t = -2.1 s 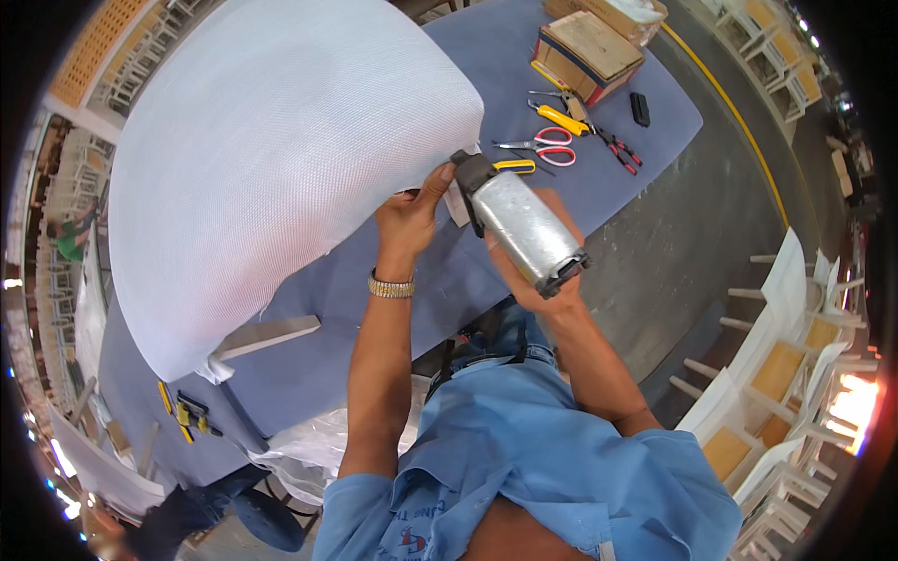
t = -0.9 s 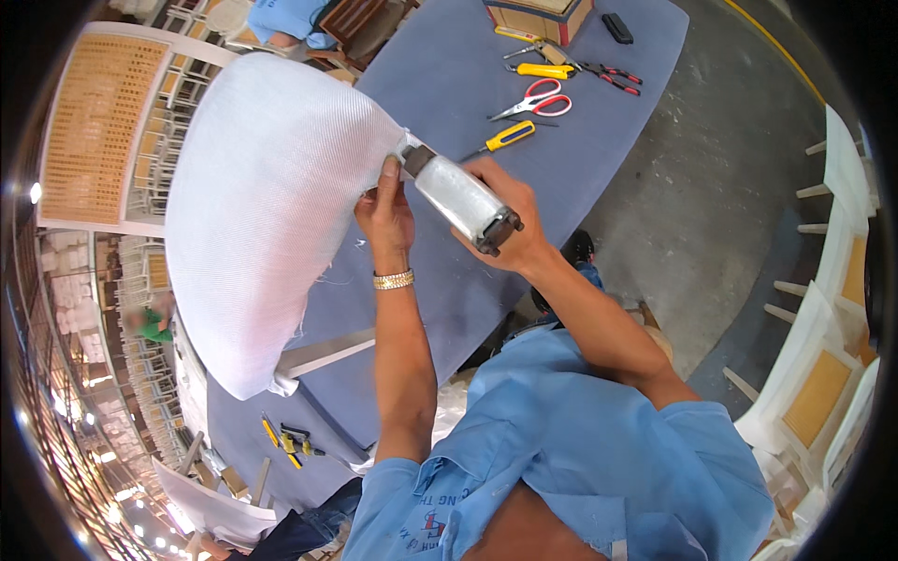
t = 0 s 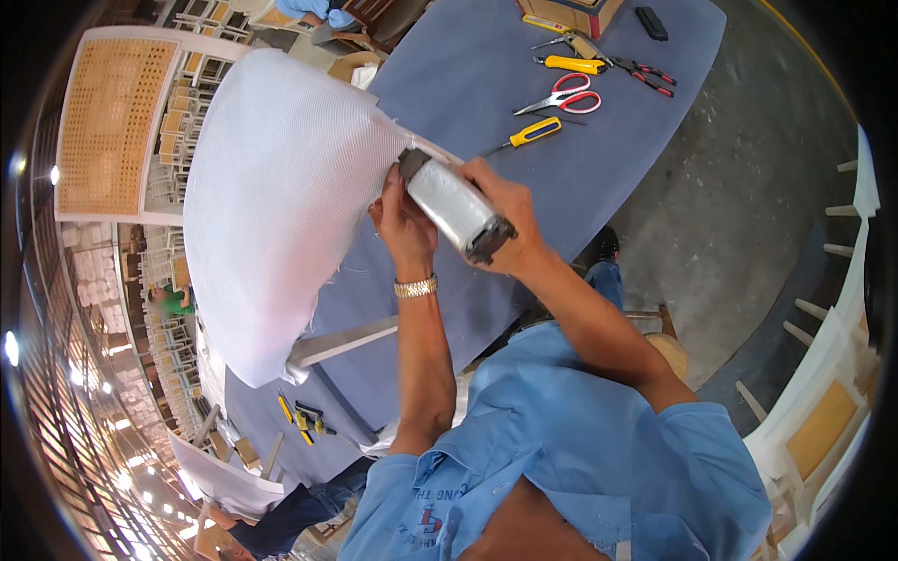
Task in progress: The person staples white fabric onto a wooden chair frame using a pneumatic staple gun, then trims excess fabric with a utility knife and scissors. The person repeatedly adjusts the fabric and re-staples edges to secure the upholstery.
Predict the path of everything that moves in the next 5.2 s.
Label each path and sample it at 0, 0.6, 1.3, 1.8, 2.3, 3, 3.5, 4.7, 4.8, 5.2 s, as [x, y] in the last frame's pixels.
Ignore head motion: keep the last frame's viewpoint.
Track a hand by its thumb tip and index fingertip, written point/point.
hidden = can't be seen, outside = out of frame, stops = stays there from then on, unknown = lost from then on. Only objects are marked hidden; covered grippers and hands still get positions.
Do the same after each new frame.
silver pneumatic staple gun: [452, 205] [581, 181] [570, 161] stops
thin dark metal rod: [570, 121] [570, 121] [570, 121] [570, 121] [563, 130] outside [432, 37] [427, 43] [436, 39] [552, 88]
left hand: [398, 178]/[400, 160] [409, 157]/[398, 140] [382, 226]/[391, 186] [396, 263]/[404, 203] [407, 216]/[391, 202] [388, 198]/[373, 188] [394, 199]/[384, 186] [395, 202]/[381, 188] [391, 208]/[377, 206] [407, 192]/[401, 193]
right hand: [445, 234]/[457, 182] [574, 200]/[560, 175] unknown

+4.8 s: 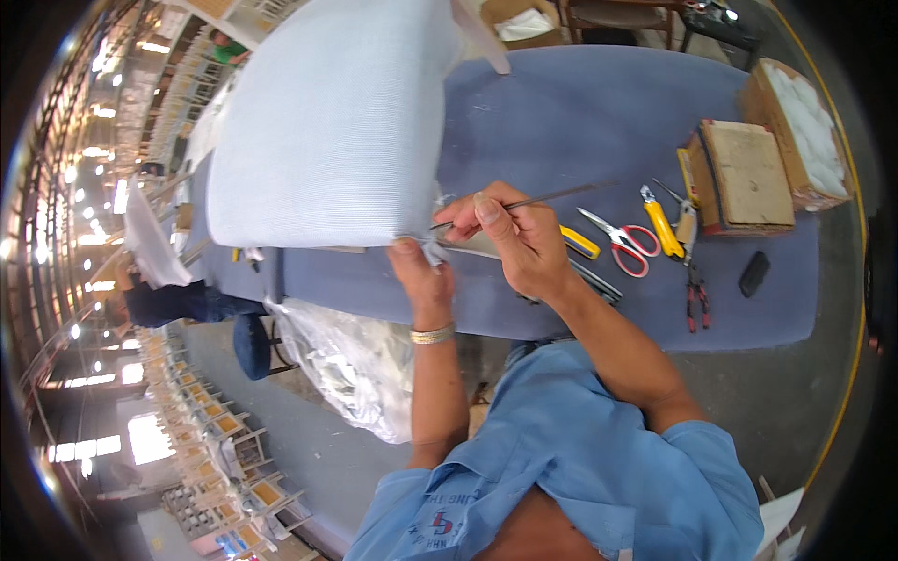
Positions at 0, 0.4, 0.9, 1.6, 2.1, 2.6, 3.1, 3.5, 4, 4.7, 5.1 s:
yellow-handled screwdriver: [577, 240] [577, 240] [569, 217] [404, 321] [425, 335] [431, 345] [476, 297] [509, 196] [593, 261] stops
thin dark metal rod: [522, 202] [604, 268] [557, 226] stops
small flat wooden piece: [686, 226] [686, 226] [686, 226] [686, 226] [686, 226] [686, 226] [686, 226] [686, 226] [686, 226] [610, 202] [452, 230]
left hand: [387, 248]/[395, 205] [414, 235]/[422, 208] [454, 211]/[445, 184] [470, 241]/[455, 190] [467, 226]/[452, 191] [425, 224]/[439, 197] [410, 242]/[429, 201] [410, 230]/[416, 206] [422, 241]/[415, 206] [448, 237]/[427, 201] [454, 228]/[440, 198]
right hand: [477, 201]/[454, 225] [608, 267]/[614, 261] [584, 231]/[586, 211] [442, 308]/[411, 314] [455, 322]/[427, 336] [451, 344]/[421, 365] [449, 322]/[443, 280] [477, 220]/[479, 181] [608, 242]/[617, 232] [605, 213]/[607, 214] [461, 237]/[465, 224]

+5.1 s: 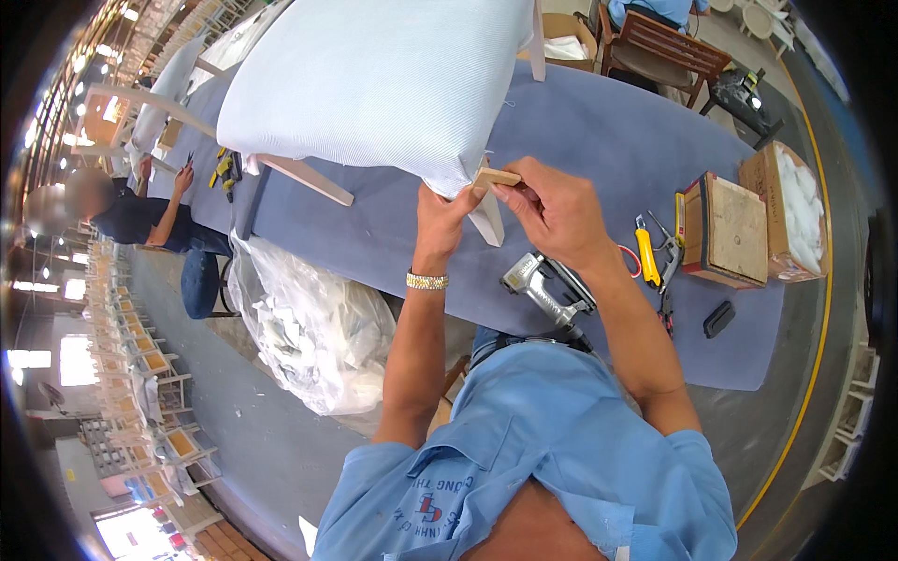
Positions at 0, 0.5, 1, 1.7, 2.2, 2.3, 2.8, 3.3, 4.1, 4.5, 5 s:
red and white scissors: [630, 261] [630, 261] [630, 261] [630, 261] [606, 252] [610, 255] [596, 313] [445, 287] [447, 258] [451, 251] [504, 316]
small flat wooden piece: [495, 178] [487, 173] [479, 168] [604, 208] [632, 227] stops
left hand: [483, 185]/[474, 157] [484, 184]/[480, 165] [484, 184]/[479, 163] [437, 186]/[442, 156] [406, 185]/[425, 165] [421, 182]/[436, 159] [411, 185]/[422, 149] [445, 176]/[450, 143] [443, 176]/[456, 155] [448, 177]/[460, 156] [452, 192]/[462, 175]
right hand: [500, 188]/[506, 178] [494, 180]/[508, 175] [487, 177]/[508, 175] [600, 210]/[603, 222] [615, 276]/[621, 253] [624, 278]/[626, 254] [570, 313]/[591, 296] [421, 294]/[448, 274] [423, 254]/[449, 250] [429, 247]/[451, 255] [495, 309]/[514, 312]

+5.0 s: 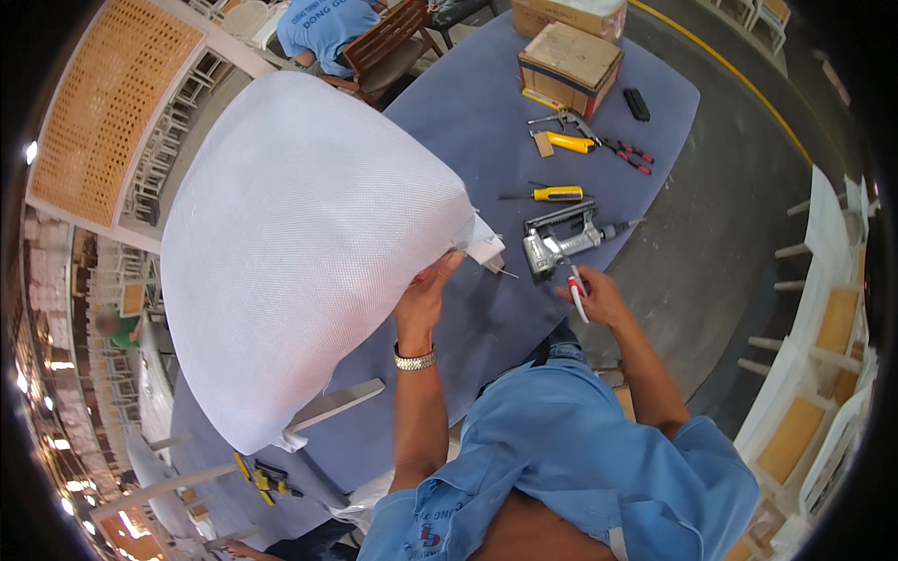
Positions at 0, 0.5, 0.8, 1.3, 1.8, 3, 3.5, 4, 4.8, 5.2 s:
silver pneumatic staple gun: [561, 238] [561, 238] [561, 238] [567, 235] [546, 318] [537, 297] [584, 264] [566, 245] stops
red and white scissors: [574, 283] [538, 162] stops
yellow utility knife: [568, 142] [568, 142] [568, 142] [568, 142] [568, 142] [568, 142] [568, 142] [556, 142] [581, 141] [513, 144]
left hand: [453, 257]/[441, 242] [453, 263]/[456, 241] [465, 265]/[450, 238] [451, 241]/[440, 225] [433, 245]/[452, 224] [451, 229]/[455, 209] [441, 231]/[427, 214] [437, 300]/[432, 283] [453, 242]/[466, 228] [448, 217]/[465, 218]
right hand: [561, 292]/[570, 278] [577, 182]/[585, 172] [580, 256]/[583, 266] [583, 223]/[583, 224] [503, 319]/[508, 284] [513, 285]/[517, 258] [570, 260]/[561, 264] [564, 166]/[562, 154] [596, 142]/[560, 134] [545, 159]/[499, 170]

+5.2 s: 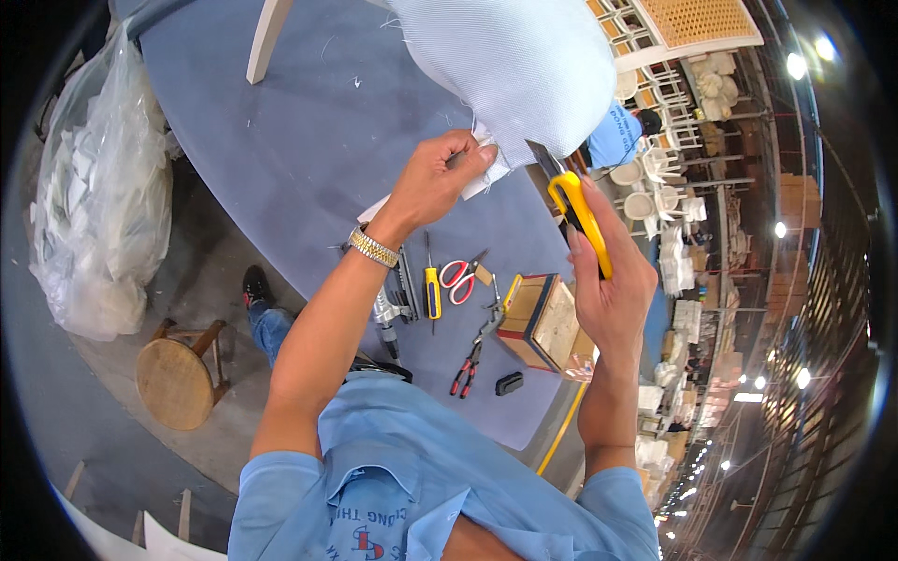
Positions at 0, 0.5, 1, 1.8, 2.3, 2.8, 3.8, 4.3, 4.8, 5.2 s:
yellow utility knife: [578, 213] [517, 166] [521, 168] [526, 183] [524, 173] [518, 171] [557, 226] [525, 191] [524, 187] [528, 194]
left hand: [492, 152]/[476, 172] [495, 153]/[486, 169] [494, 154]/[482, 172] [489, 155]/[478, 175] [488, 160]/[480, 176] [488, 161]/[480, 178] [498, 172]/[493, 171] stops
right hand: [571, 237]/[580, 189] [539, 219]/[521, 163] [543, 223]/[516, 166] [550, 244]/[529, 186] [547, 233]/[531, 178] [539, 226]/[518, 172] [547, 241]/[563, 203] [526, 216]/[540, 205] [528, 213]/[543, 208] [534, 222]/[550, 213]

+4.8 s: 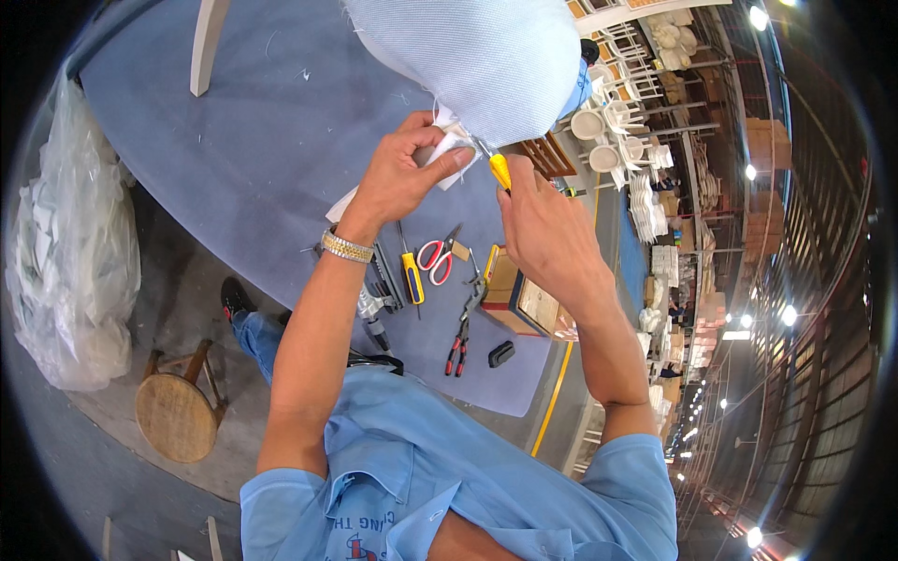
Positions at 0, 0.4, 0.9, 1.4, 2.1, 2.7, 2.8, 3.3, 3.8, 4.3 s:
yellow utility knife: [498, 168] [503, 175] [507, 181] [500, 182] [499, 173] [505, 181] [506, 184] [501, 180] [507, 190] [497, 187]

